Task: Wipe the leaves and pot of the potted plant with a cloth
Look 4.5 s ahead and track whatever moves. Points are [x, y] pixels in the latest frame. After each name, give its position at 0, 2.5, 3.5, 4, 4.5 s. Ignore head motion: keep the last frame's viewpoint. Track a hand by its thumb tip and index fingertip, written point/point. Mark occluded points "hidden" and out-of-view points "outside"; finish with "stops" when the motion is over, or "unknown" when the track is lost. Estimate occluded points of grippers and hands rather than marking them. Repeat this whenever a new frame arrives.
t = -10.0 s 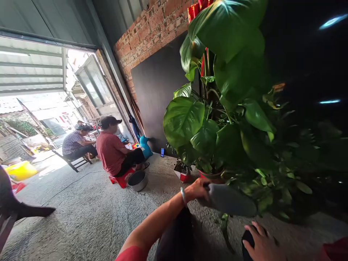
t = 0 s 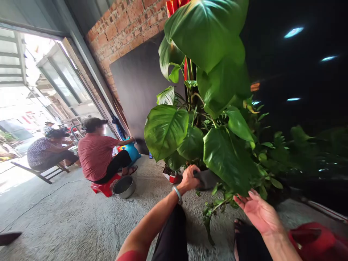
gray cloth: [207, 179] [189, 168] [177, 169] [178, 176] [204, 175]
left hand: [197, 181]/[199, 173] [185, 177]/[180, 172] [166, 175]/[165, 171] [171, 180]/[168, 175] [201, 185]/[199, 177]
right hand: [246, 190]/[249, 189] [242, 238]/[235, 236] [247, 237]/[235, 234] unknown

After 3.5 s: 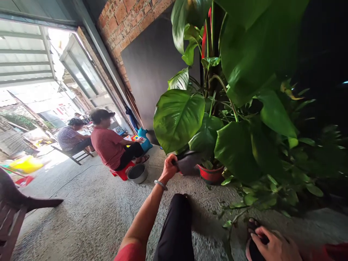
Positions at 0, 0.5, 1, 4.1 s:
gray cloth: [188, 162] [189, 170] [219, 172] [223, 199]
left hand: [177, 168]/[176, 164] [181, 172]/[178, 168] [214, 182]/[213, 173] [211, 198]/[218, 192]

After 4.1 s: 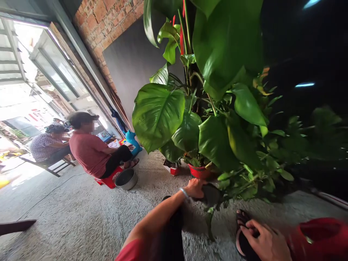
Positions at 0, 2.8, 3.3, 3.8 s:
gray cloth: [211, 194] [203, 249] [202, 242] [212, 250]
right hand: [252, 231]/[242, 230] [201, 225]/[204, 225] [210, 231]/[212, 225] [192, 211]/[195, 210]

